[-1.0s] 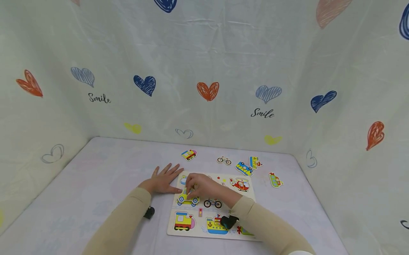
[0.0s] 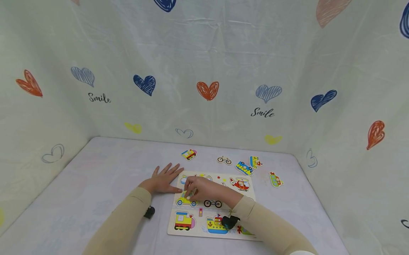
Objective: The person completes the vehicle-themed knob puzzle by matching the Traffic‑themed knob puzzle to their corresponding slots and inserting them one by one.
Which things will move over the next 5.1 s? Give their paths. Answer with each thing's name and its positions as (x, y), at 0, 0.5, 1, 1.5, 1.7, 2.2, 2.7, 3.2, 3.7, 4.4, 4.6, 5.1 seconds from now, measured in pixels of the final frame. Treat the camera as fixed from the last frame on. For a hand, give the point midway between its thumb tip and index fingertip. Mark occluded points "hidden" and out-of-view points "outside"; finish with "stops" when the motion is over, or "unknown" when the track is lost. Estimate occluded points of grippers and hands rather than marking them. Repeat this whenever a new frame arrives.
right hand: (184, 202) (184, 202) (183, 202) (186, 198) (193, 190) (210, 174) (219, 166) (221, 161) stops

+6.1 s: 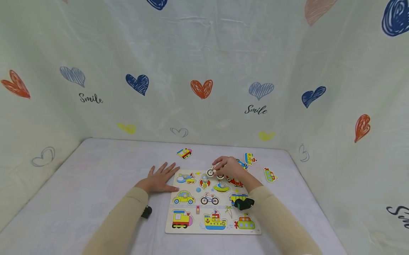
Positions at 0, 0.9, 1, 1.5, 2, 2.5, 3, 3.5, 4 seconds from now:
bicycle puzzle piece: (215, 174) (210, 195) (210, 195) (210, 198) stops
right hand: (211, 174) (206, 197) (206, 198) (205, 201) (205, 203) (206, 202) (205, 202) (207, 198) (227, 179)

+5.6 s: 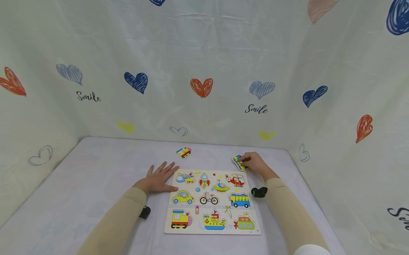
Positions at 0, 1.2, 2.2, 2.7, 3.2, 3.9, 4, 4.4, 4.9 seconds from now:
blue and yellow bus puzzle piece: (239, 163) (238, 167) (242, 185) (241, 196) (240, 199) stops
right hand: (239, 164) (237, 167) (238, 185) (237, 196) (237, 202) stops

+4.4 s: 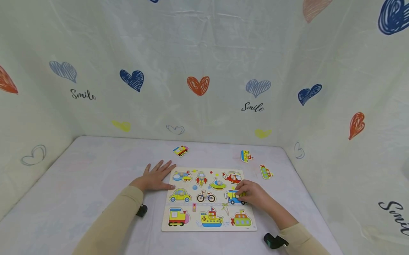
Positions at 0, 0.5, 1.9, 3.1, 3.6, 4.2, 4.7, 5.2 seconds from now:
train puzzle piece: (181, 151) (181, 151) (181, 151) (181, 151) (181, 151) (181, 153) (182, 152) (186, 157)
right hand: (235, 200) (234, 200) (194, 161) (180, 152) (179, 152) (180, 154) (181, 153) (185, 157)

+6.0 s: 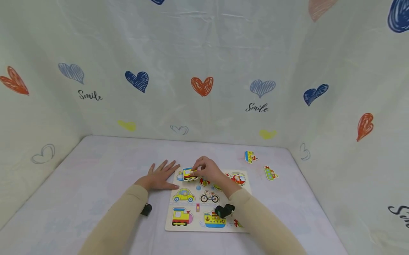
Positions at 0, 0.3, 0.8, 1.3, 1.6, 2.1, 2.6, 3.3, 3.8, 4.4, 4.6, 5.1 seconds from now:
train puzzle piece: (190, 174) (192, 182) (189, 196) (184, 206) (182, 213) (181, 214) stops
right hand: (188, 174) (188, 182) (186, 196) (181, 208) (178, 215) (178, 219) (178, 221) (178, 221) (193, 204) (227, 183) (233, 179) (251, 163)

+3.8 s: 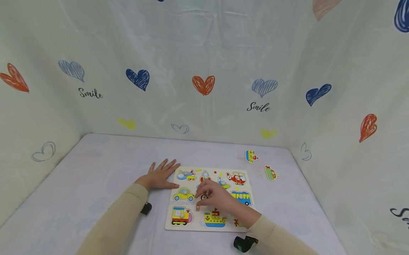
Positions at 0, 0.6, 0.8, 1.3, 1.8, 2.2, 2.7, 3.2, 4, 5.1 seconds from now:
ship puzzle piece: (251, 157) (251, 157) (251, 157) (251, 157) (250, 157) (250, 156) (250, 156) (250, 157) (242, 159) (221, 179)
right hand: (193, 203) (227, 183) (234, 178) (252, 163) (253, 157) (251, 156) (251, 157) (251, 156) (243, 158) (219, 178)

